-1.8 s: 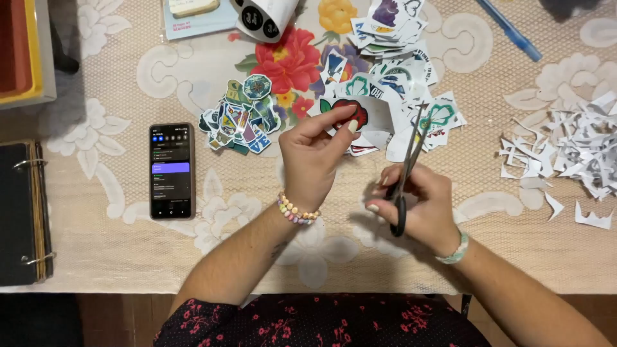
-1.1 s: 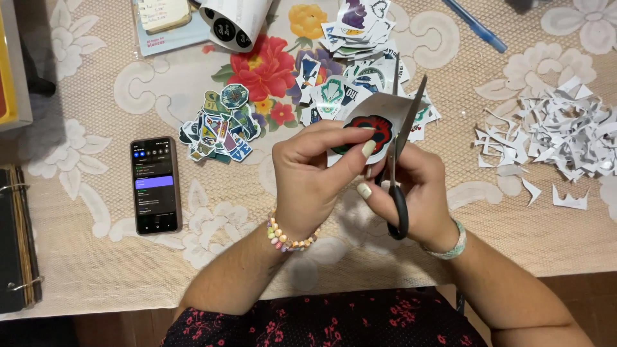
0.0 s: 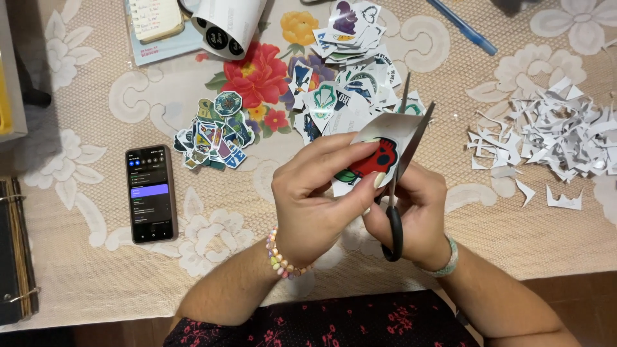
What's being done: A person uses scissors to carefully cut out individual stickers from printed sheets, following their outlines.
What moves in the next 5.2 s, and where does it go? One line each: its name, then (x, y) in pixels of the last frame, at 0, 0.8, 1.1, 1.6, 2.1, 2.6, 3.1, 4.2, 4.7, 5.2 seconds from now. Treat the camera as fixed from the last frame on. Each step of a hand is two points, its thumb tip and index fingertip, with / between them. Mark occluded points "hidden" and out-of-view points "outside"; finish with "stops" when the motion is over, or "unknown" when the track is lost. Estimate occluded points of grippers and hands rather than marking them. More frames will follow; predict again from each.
black-handled scissors: (395, 183) (396, 184) (400, 186) (404, 187) (406, 191) (406, 191) (414, 187) (417, 189) stops
red skull apple sticker: (378, 155) (376, 160) (379, 161) (380, 164) (382, 166) (384, 169) (394, 171) (388, 164) (387, 163) (384, 160)
left hand: (376, 171)/(369, 144) (376, 176)/(376, 149) (381, 176)/(380, 150) (379, 180)/(382, 152) (379, 183)/(385, 156) (383, 185)/(389, 159) (395, 193)/(393, 160) (375, 180)/(371, 139) (372, 179)/(362, 129) (367, 173)/(355, 125)
right hand: (363, 192)/(366, 187) (370, 201)/(378, 198) (371, 201)/(383, 203) (379, 207)/(390, 207) (382, 212)/(397, 217) (381, 209)/(395, 213) (385, 203)/(379, 184) (390, 209)/(402, 217) (390, 211)/(404, 222) (388, 214)/(402, 222)

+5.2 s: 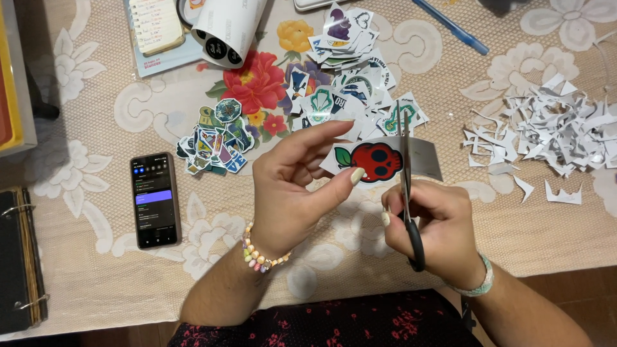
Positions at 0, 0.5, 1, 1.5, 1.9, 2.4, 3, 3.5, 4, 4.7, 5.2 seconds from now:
black-handled scissors: (407, 191) (403, 190) (392, 189) (400, 186) (469, 169) (483, 175) (431, 186) (429, 183) (428, 183) (431, 187) (432, 194)
red skull apple sticker: (374, 160) (371, 158) (362, 161) (374, 165) (458, 137) (433, 130) (406, 145) (406, 147) (406, 146) (406, 152) (408, 160)
left hand: (358, 173)/(345, 127) (353, 168)/(336, 120) (365, 166)/(341, 205) (376, 170)/(378, 176) (459, 143)/(427, 163) (441, 140)/(441, 138) (420, 153)/(405, 173) (423, 155)/(406, 180) (423, 156)/(412, 174) (422, 165)/(415, 171) (425, 175)/(395, 184)
right hand: (382, 213)/(396, 220) (382, 215)/(394, 223) (367, 214)/(380, 217) (380, 212)/(387, 215) (441, 187)/(447, 189) (441, 191)/(450, 182) (398, 201)/(417, 210) (394, 201)/(414, 206) (396, 197)/(415, 207) (404, 209)/(418, 213) (405, 215)/(424, 220)

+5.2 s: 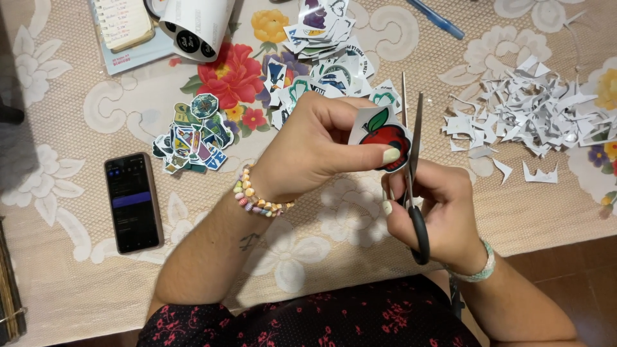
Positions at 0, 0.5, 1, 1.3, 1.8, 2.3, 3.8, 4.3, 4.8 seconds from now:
red skull apple sticker: (382, 143) (384, 143) (387, 149) (388, 152) (388, 152) (387, 142) (389, 154) stops
left hand: (400, 157)/(370, 168) (399, 158)/(370, 166) (402, 162)/(385, 171) (405, 165)/(391, 179) (404, 165)/(397, 169) (396, 146)/(398, 153) (399, 158)/(396, 163) (405, 156)/(399, 174) (400, 161)/(394, 163)
right hand: (385, 200)/(404, 204) (397, 208)/(406, 209) (388, 203)/(409, 209) (385, 199)/(405, 207) (397, 206)/(406, 207) (382, 191)/(396, 200) (386, 198)/(405, 205) (392, 205)/(412, 209) (387, 204)/(409, 210)

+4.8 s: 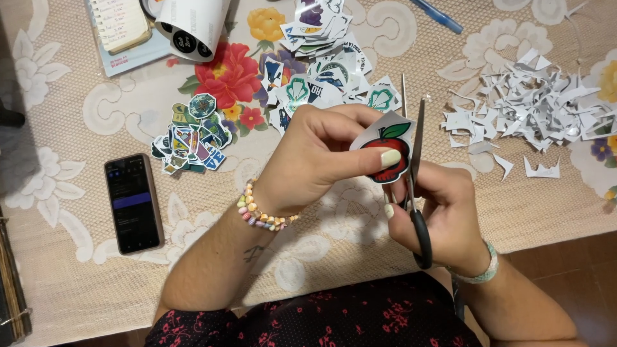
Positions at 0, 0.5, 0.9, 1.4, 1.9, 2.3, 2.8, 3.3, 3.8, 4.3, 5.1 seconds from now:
red skull apple sticker: (385, 151) (383, 153) (384, 156) (387, 157) (384, 160) (387, 155) (385, 156) (381, 157) (379, 162) (378, 166) (373, 172)
left hand: (395, 158)/(390, 161) (395, 159)/(386, 166) (395, 164)/(387, 168) (397, 162)/(393, 177) (396, 164)/(394, 174) (397, 161)/(394, 165) (392, 153)/(391, 167) (388, 154)/(388, 163) (382, 160)/(382, 154) (384, 164)/(382, 160) (382, 164)/(378, 164)
right hand: (383, 202)/(406, 207) (382, 206)/(409, 212) (384, 206)/(409, 212) (385, 205)/(407, 210) (384, 202)/(403, 210) (383, 198)/(399, 205) (381, 198)/(396, 201) (389, 203)/(401, 206) (382, 203)/(398, 208) (391, 211)/(405, 214) (401, 212)/(412, 217)

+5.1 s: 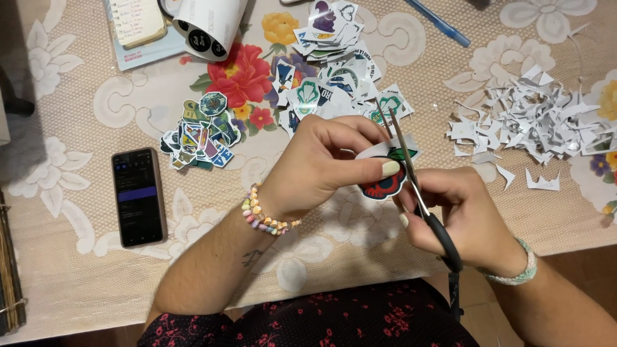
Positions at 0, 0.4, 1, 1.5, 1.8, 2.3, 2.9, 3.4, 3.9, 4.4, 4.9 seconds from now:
black-handled scissors: (416, 191) (414, 192) (413, 191) (413, 190) (412, 187) (412, 186) (425, 183) (425, 181) stops
red skull apple sticker: (383, 173) (381, 177) (380, 178) (380, 178) (379, 178) (389, 174) (417, 182) (416, 181) (414, 176) (405, 174) (395, 172)
left hand: (392, 166)/(389, 167) (392, 175)/(385, 174) (392, 176)/(384, 175) (393, 177)/(385, 177) (388, 150)/(386, 152) (389, 151)/(387, 148) (394, 170)/(388, 173) (396, 165)/(393, 165) (395, 158)/(393, 156) (389, 153)/(389, 148) (388, 145)/(387, 143)
right hand: (407, 215)/(418, 221) (415, 221)/(421, 218) (415, 221)/(422, 220) (412, 220)/(418, 217) (405, 216)/(419, 218) (398, 210)/(398, 208) (392, 206)/(415, 212) (396, 202)/(420, 211) (406, 204)/(420, 210) (408, 205)/(409, 202) (401, 203)/(391, 186)

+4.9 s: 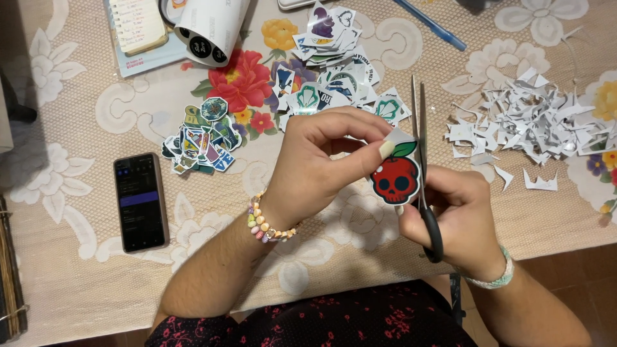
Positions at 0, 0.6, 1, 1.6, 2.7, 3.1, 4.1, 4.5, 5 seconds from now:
black-handled scissors: (422, 179) (423, 177) (413, 176) (418, 178) (418, 185) (420, 186) (419, 188) (419, 192) (418, 194)
red skull apple sticker: (396, 173) (393, 161) (380, 155) (381, 150) (380, 136) (384, 144) (384, 155) stops
left hand: (389, 147)/(388, 146) (390, 146)/(394, 134) (390, 156)/(392, 146) (392, 156)/(393, 151) (398, 140)/(397, 141) (400, 151)/(401, 144) (400, 160)/(402, 153) (397, 163)/(401, 151) (396, 166)/(400, 152)
right hand: (402, 205)/(393, 188) (400, 202)/(417, 208) (385, 196)/(402, 205) (392, 200)/(406, 206) (400, 213)/(410, 216) (401, 209)/(415, 212) (398, 212)/(413, 213) (408, 217)/(414, 218) (405, 219)/(413, 220)

